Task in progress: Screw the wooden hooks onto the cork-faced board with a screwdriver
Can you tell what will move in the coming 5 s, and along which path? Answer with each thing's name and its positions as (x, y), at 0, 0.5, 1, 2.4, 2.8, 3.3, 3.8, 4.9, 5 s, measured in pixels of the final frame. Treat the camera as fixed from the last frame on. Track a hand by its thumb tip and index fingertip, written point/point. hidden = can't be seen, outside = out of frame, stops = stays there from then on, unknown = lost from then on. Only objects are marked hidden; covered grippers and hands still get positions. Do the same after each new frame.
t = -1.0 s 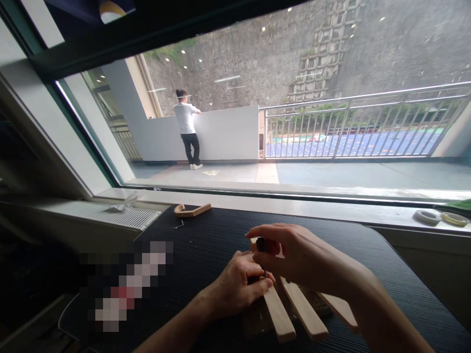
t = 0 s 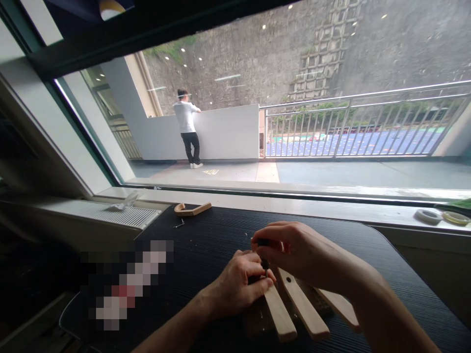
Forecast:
right hand: (261, 248)/(256, 251) (260, 250)/(252, 242) (259, 247)/(257, 252) (261, 246)/(256, 248) (264, 242)/(252, 235) (261, 244)/(262, 248) (269, 246)/(256, 249) (260, 247)/(260, 251) (257, 249)/(260, 251)

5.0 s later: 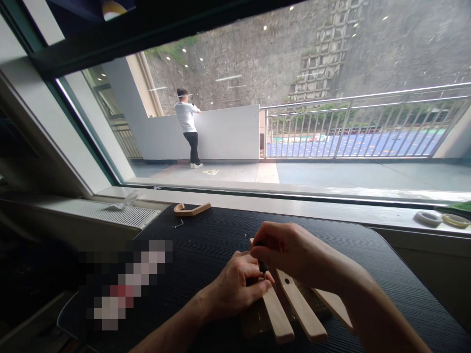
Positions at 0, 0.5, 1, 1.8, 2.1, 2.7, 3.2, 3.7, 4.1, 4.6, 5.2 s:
right hand: (256, 250)/(259, 253) (257, 252)/(254, 258) (256, 246)/(247, 252) (257, 264)/(255, 261) (259, 255)/(248, 262) (258, 255)/(250, 250) (259, 250)/(255, 253) (258, 256)/(247, 257) (259, 250)/(262, 256) (262, 254)/(251, 256) (262, 253)/(252, 246)

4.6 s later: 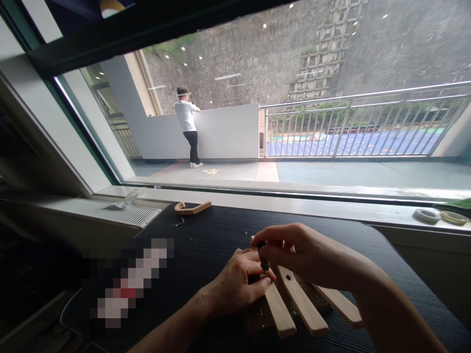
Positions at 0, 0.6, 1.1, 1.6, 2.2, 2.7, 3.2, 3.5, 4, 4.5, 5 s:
left hand: (269, 281)/(277, 284) (270, 281)/(277, 285) (269, 281)/(276, 286) (268, 281)/(278, 285) (272, 280)/(274, 287) (271, 280)/(275, 282) (270, 281)/(269, 284) stops
right hand: (264, 250)/(253, 253) (263, 249)/(254, 243) (259, 247)/(256, 252) (262, 246)/(250, 248) (261, 249)/(252, 251) (257, 253)/(257, 254) (267, 250)/(255, 254) (263, 250)/(259, 253) (267, 246)/(253, 251) (262, 246)/(255, 248) (258, 244)/(259, 249)

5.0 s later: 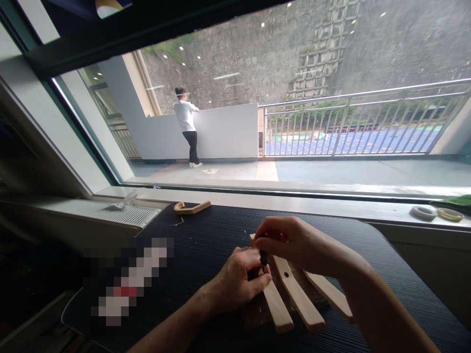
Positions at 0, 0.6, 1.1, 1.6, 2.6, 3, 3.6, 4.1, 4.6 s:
right hand: (255, 242)/(256, 247) (261, 243)/(250, 243) (266, 242)/(252, 236) (262, 241)/(261, 243) (261, 245)/(252, 241) (261, 244)/(254, 245) (266, 244)/(255, 246) (262, 245)/(261, 246) (260, 243)/(260, 245)

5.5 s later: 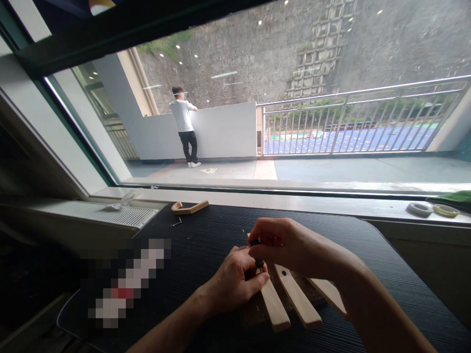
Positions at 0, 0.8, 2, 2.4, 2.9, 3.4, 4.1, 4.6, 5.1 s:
right hand: (252, 250)/(253, 248) (251, 252)/(249, 251) (254, 249)/(246, 243) (255, 247)/(250, 249) (255, 244)/(244, 245) (252, 249)/(253, 250) (253, 252)/(251, 252) (259, 245)/(246, 248) (252, 249)/(253, 247)

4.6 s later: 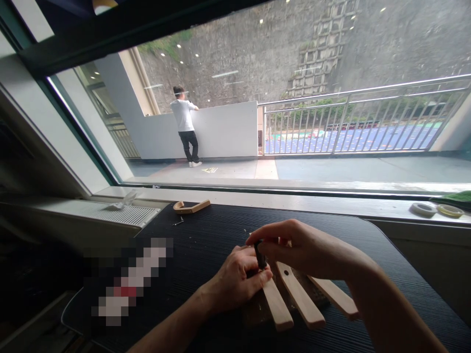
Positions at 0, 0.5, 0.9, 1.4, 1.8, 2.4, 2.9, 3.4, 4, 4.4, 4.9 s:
right hand: (262, 244)/(249, 248) (255, 248)/(255, 246) (258, 248)/(251, 254) (258, 249)/(253, 247) (261, 245)/(255, 250) (266, 247)/(252, 250) (261, 257)/(261, 254) (266, 249)/(252, 252) (265, 251)/(252, 251) (261, 247)/(256, 249) (261, 244)/(251, 244)

